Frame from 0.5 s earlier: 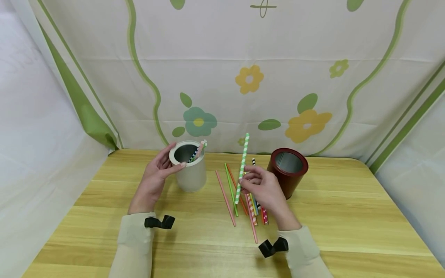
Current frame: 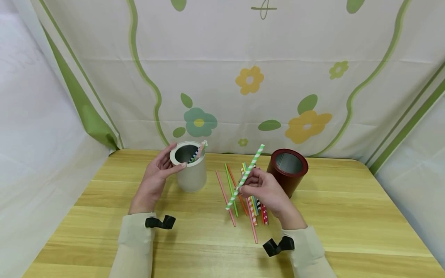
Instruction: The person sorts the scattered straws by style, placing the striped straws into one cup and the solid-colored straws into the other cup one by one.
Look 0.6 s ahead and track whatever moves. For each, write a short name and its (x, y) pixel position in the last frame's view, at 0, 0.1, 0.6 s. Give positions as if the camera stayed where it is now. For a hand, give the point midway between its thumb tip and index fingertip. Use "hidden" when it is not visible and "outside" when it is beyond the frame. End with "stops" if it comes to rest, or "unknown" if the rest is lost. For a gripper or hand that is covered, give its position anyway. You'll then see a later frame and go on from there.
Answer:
green and white striped straw: (245, 177) (244, 176) (237, 155)
right hand: (240, 186) (240, 184) (230, 163)

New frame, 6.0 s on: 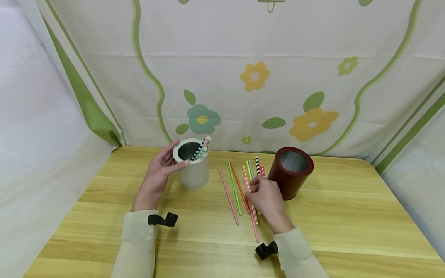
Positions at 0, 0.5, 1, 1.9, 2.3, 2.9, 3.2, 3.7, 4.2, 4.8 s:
orange and white striped straw: (250, 195) (250, 194) (250, 193) (250, 190) (248, 185) (248, 177) (254, 185) (255, 181) (242, 154) (217, 138)
right hand: (250, 191) (249, 191) (248, 189) (248, 185) (245, 178) (250, 177) (256, 184) (257, 179) (243, 153) (219, 135)

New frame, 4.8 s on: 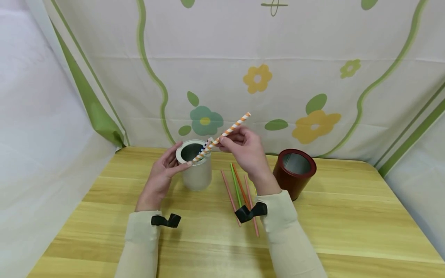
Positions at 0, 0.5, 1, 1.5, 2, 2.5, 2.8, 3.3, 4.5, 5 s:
orange and white striped straw: (220, 139) (210, 147) (205, 151) stops
black and white striped straw: (259, 165) (259, 165) (259, 165) (259, 165) (259, 165) (259, 165) (259, 165) (259, 165) (258, 184) (251, 185)
right hand: (222, 137) (211, 145) (205, 151) (208, 153) (227, 158) (242, 164) (249, 164) (255, 178) (257, 185) (253, 187)

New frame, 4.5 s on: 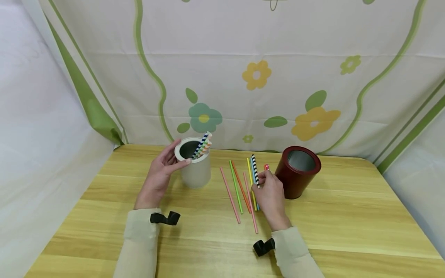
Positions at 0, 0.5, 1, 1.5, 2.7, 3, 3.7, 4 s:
black and white striped straw: (257, 181) (250, 183) (249, 177) (248, 170) (252, 163) (245, 143) (220, 133) (217, 134)
right hand: (257, 182) (252, 185) (249, 178) (248, 173) (249, 166) (240, 147) (217, 136) (212, 138)

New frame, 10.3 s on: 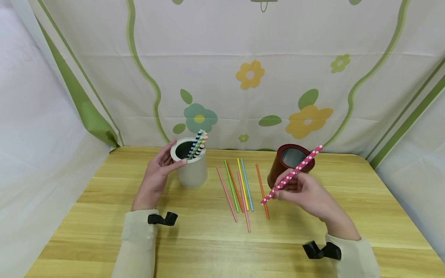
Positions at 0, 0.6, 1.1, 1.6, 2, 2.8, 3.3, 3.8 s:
pink polka-dot straw: (291, 175) (254, 150) (217, 134) (210, 133) (209, 135) (197, 152) stops
right hand: (277, 191) (238, 167) (205, 146) (199, 145) (199, 145) (196, 153) (204, 157) (235, 170)

